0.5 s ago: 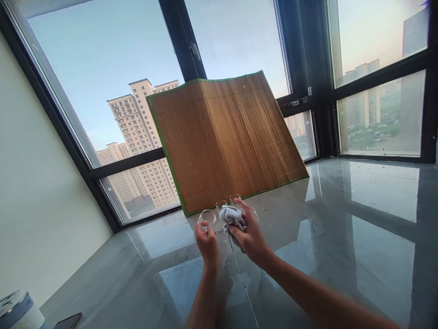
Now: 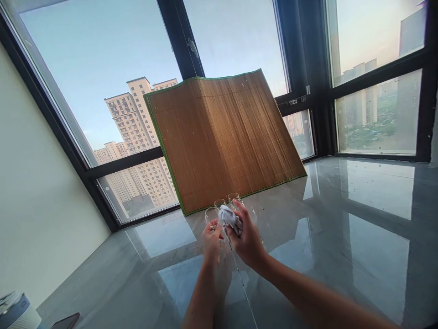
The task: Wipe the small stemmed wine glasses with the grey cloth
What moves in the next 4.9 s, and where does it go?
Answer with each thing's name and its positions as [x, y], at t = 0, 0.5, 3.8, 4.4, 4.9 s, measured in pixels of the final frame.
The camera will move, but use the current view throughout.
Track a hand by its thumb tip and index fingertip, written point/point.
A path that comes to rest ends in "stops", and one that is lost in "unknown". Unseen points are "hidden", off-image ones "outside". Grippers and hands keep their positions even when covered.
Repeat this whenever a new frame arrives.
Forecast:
grey cloth: [229, 218] [223, 228] [212, 240] stops
small stemmed wine glass: [212, 221] [199, 223] [196, 229] [180, 236] [176, 240]
small stemmed wine glass: [220, 207] [220, 207] [196, 217] [180, 230] [180, 230]
left hand: [222, 223]/[218, 221] [208, 219]/[210, 221] [206, 249]/[209, 241] [190, 250]/[190, 239] [185, 254]/[186, 242]
right hand: [229, 226]/[233, 202] [227, 235]/[224, 214] [220, 251]/[213, 225] stops

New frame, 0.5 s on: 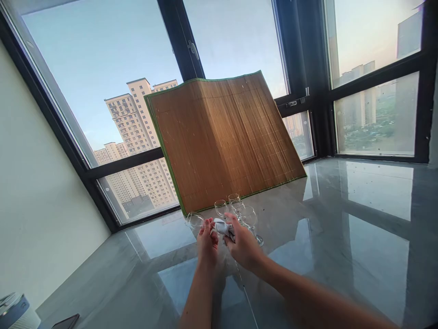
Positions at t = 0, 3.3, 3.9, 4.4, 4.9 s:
grey cloth: [224, 228] [213, 241] stops
small stemmed wine glass: [199, 224] [196, 229] [181, 237] [176, 241] hidden
small stemmed wine glass: [221, 209] [197, 217] [180, 230] stops
left hand: [209, 219]/[211, 222] [206, 249]/[209, 242] [191, 251]/[191, 239] [185, 255]/[186, 243] unknown
right hand: [228, 236]/[224, 215] [221, 252]/[214, 225] stops

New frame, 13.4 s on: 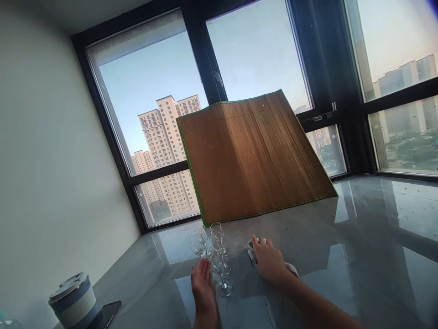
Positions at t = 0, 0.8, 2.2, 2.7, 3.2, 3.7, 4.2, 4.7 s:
grey cloth: [254, 252] [249, 244] [252, 228] [248, 230] [250, 242] [250, 250] [256, 250] [258, 244]
small stemmed wine glass: [222, 271] [227, 274] [245, 244] [243, 244] [245, 248] [245, 250] [248, 252] [250, 248]
left hand: [193, 265]/[203, 257] [233, 268]/[228, 265] [246, 254]/[243, 242] [244, 254]/[241, 243] [248, 257]/[249, 249] [247, 258]/[246, 251] [248, 262]/[249, 249] [249, 260]/[249, 247]
right hand: [262, 255]/[251, 237] [266, 248]/[255, 229] [256, 234]/[254, 215] [247, 237]/[247, 218] [247, 255]/[242, 227] [256, 265]/[240, 230] [262, 259]/[245, 235] [258, 237]/[250, 226]

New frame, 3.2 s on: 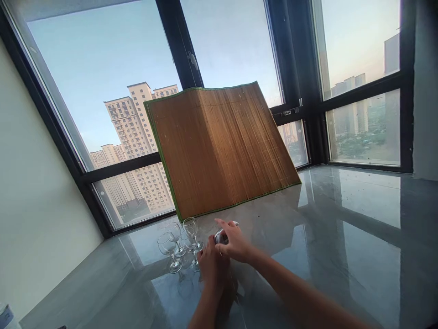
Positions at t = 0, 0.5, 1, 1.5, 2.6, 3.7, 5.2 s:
grey cloth: [223, 235] [223, 242] [228, 242] [230, 235] [238, 219] [229, 225] [229, 235]
small stemmed wine glass: [218, 240] [218, 243] [222, 244] [223, 241] [219, 238] [214, 233] [217, 233]
left hand: [221, 250]/[222, 241] [220, 251]/[220, 244] [221, 255]/[223, 241] [222, 252]/[222, 240] [220, 246]/[220, 235] [218, 241]/[210, 227] [224, 237]/[215, 229]
right hand: [219, 248]/[215, 220] [228, 258]/[213, 223] [234, 250]/[218, 228] [230, 229]/[223, 218] [240, 207]/[244, 203] [230, 222]/[232, 211] [226, 242]/[222, 228]

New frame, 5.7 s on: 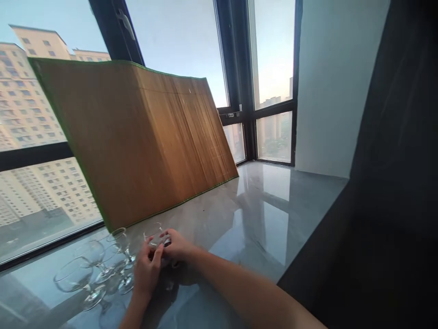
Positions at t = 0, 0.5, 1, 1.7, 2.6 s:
grey cloth: [164, 245] [178, 234] [185, 227] [180, 222] [164, 243]
small stemmed wine glass: [155, 238] [173, 221] [177, 214] [177, 214] [174, 216]
right hand: [157, 255]/[159, 239] [177, 236]/[179, 219] [184, 227]/[189, 212] [181, 226]/[184, 208] [167, 248]/[162, 228]

